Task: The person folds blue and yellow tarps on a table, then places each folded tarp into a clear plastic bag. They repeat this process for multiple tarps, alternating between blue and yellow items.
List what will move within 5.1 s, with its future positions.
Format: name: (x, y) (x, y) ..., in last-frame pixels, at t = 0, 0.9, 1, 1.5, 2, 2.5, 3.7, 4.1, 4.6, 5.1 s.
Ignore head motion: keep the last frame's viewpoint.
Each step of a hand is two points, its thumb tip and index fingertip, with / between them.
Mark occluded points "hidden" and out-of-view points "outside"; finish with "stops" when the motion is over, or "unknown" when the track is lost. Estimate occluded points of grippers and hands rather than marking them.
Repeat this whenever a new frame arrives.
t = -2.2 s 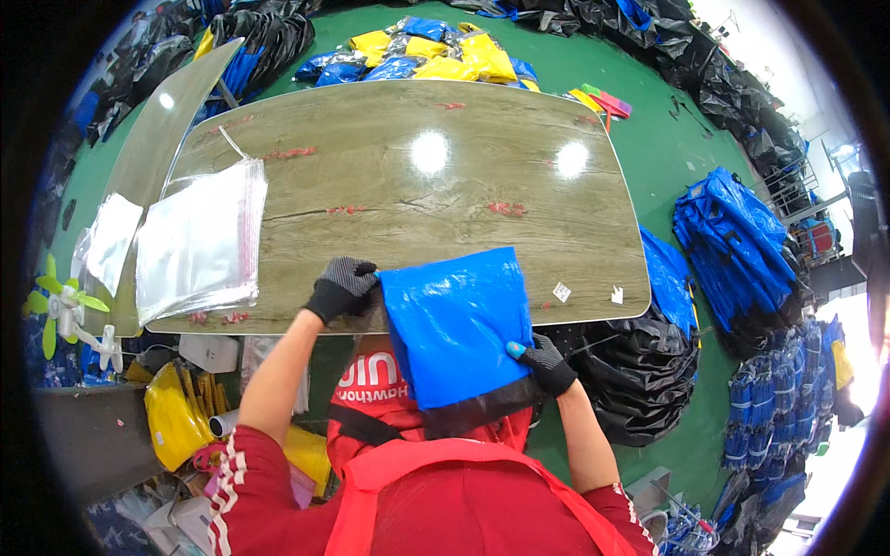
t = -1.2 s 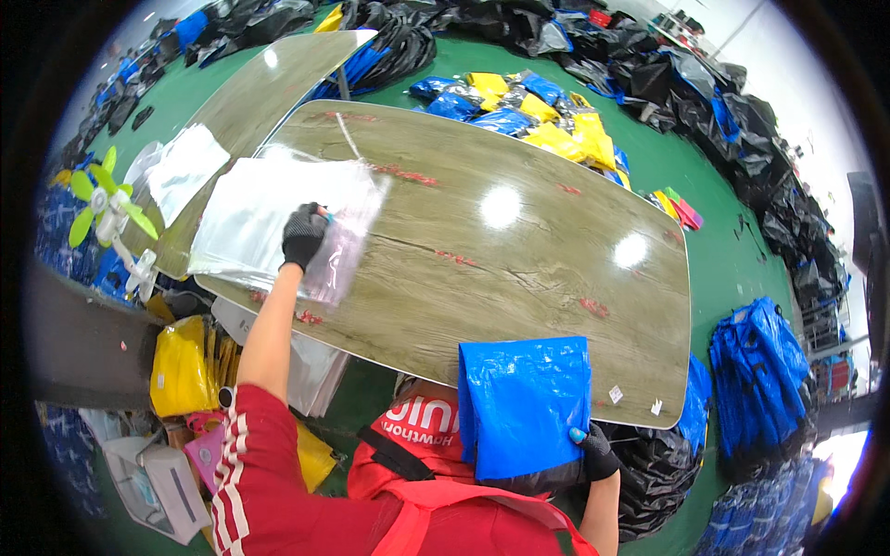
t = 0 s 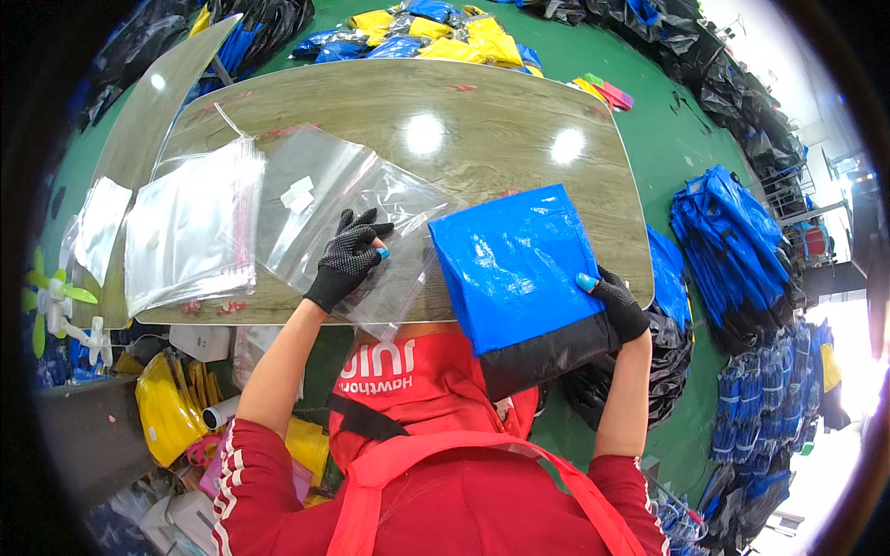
folded blue and black tarp: (523, 285) (427, 343) (426, 342) (418, 346) (431, 358) (456, 360) (474, 365) (452, 352) (450, 346) (429, 342)
clear plastic bag: (370, 243) (423, 204) (428, 196) (430, 212) (446, 256) (482, 259) (472, 305) (461, 290) stops
left hand: (385, 252)/(383, 249) (392, 306)/(398, 291) (388, 306)/(393, 290) (368, 282)/(361, 265) (397, 345)/(384, 309) (411, 315)/(410, 294) (422, 420)/(416, 370) (416, 427)/(419, 375) (420, 424)/(402, 350) (413, 388)/(395, 335)
right hand: (579, 276)/(569, 263) (507, 256)/(496, 260) (502, 271)/(494, 274) (488, 328)/(482, 307) (484, 367)/(489, 336) (504, 388)/(515, 374) (495, 412)/(502, 382) (437, 347)/(442, 315) (423, 353)/(428, 321) (437, 354)/(443, 325)

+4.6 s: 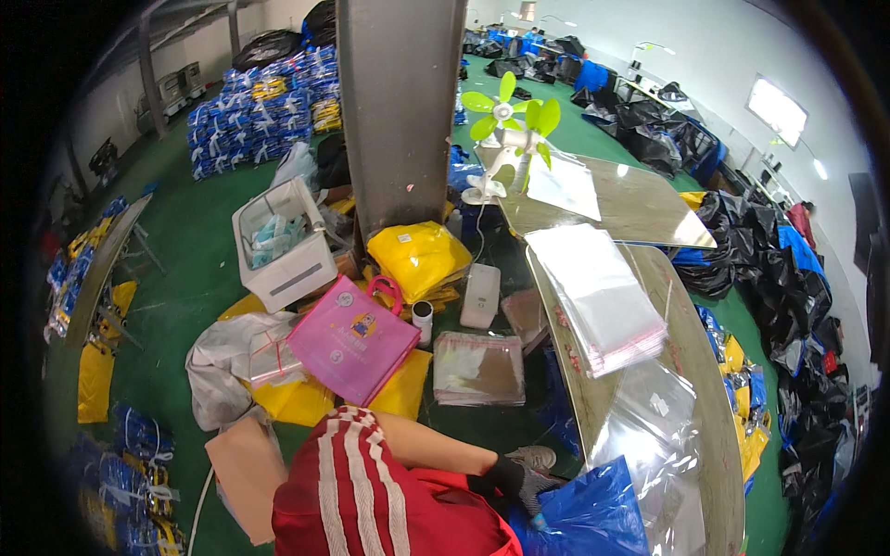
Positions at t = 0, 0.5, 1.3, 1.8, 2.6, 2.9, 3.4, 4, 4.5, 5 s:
folded blue and black tarp: (587, 520) (578, 505) (577, 520) (569, 529) (641, 541) (618, 539) (597, 523) (606, 519) (609, 532) (593, 532)
clear plastic bag: (633, 507) (627, 508) (605, 513) (583, 527) (629, 543) (599, 542) (587, 526) (598, 521) (607, 533) (591, 531)
left hand: (537, 520)/(575, 489) (564, 506)/(581, 480) (584, 484)/(591, 478) (574, 487)/(575, 484) (661, 491)/(686, 456) (612, 529)/(648, 498) (623, 504)/(625, 496) (644, 469)/(634, 467) (649, 502)/(642, 509) (621, 496)/(632, 489)
right hand: (563, 504)/(584, 498) (557, 514)/(578, 510) outside/(595, 546) outside/(591, 547) outside (617, 550)/(658, 548) (628, 529)/(641, 529) (633, 549)/(638, 545) (645, 537)/(661, 524) (637, 532)/(642, 530)

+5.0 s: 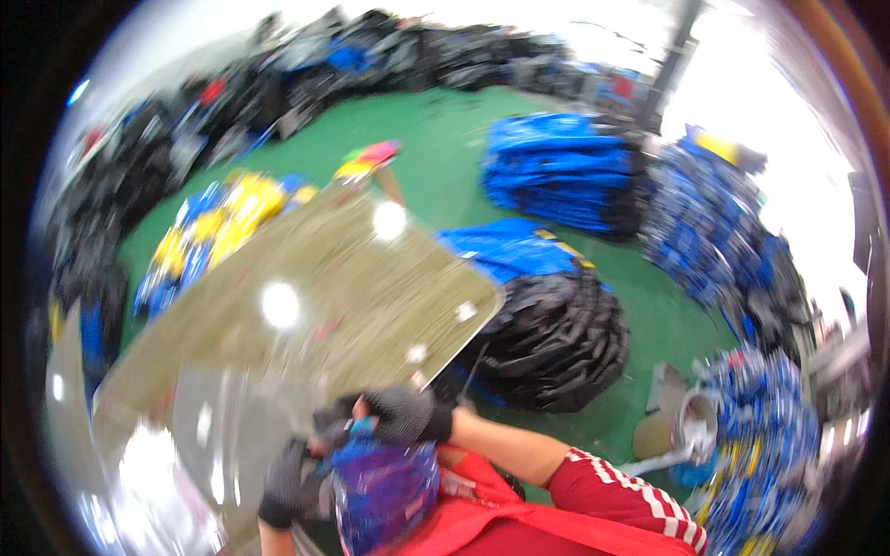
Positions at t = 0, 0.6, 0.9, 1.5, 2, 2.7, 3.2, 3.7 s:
folded blue and black tarp: (381, 484) (335, 441) (360, 423) (317, 329) (380, 459) (379, 467) (380, 464) (373, 460)
clear plastic bag: (381, 486) (332, 433) (348, 404) (317, 325) (371, 447) (368, 454) (372, 454) (364, 447)
left hand: (328, 465)/(315, 452) (248, 378)/(221, 346) (232, 322)/(245, 308) (190, 301)/(208, 301) (274, 390)/(294, 394) (279, 393)/(289, 386) (290, 403)/(294, 391) (246, 393)/(268, 392)
right hand: (360, 426)/(357, 416) (298, 324)/(300, 318) (306, 219)/(285, 209) (396, 302)/(386, 264) (366, 353)/(365, 362) (296, 381)/(286, 377) (302, 371)/(301, 359) (388, 318)/(376, 320)

